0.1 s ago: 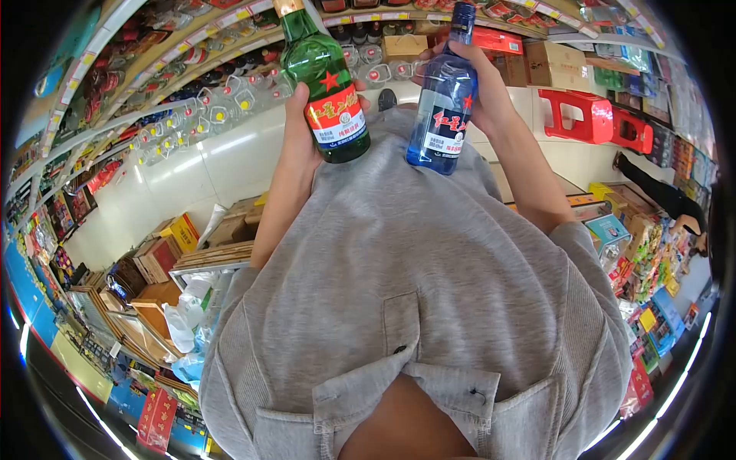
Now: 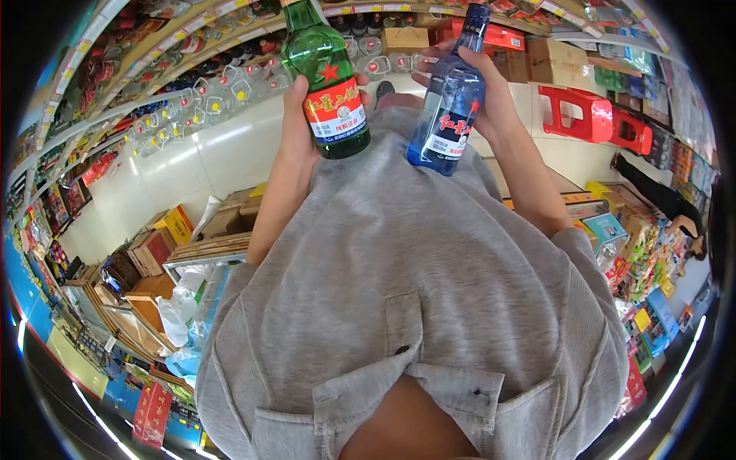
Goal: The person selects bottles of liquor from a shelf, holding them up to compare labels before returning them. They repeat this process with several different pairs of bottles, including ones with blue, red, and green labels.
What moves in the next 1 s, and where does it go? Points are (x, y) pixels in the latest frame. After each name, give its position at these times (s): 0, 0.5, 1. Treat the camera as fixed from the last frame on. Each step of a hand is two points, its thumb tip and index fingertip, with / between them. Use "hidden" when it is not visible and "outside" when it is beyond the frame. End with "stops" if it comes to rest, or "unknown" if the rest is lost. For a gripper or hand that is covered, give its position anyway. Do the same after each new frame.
green liquor bottle with red label: (325, 89) (324, 121) (335, 124)
blue liquor bottle with dark blue label: (451, 103) (422, 122) (422, 120)
left hand: (290, 74)/(345, 64) (290, 105)/(339, 94) (309, 111)/(341, 104)
right hand: (462, 48)/(437, 43) (438, 80)/(392, 99) (433, 95)/(395, 99)

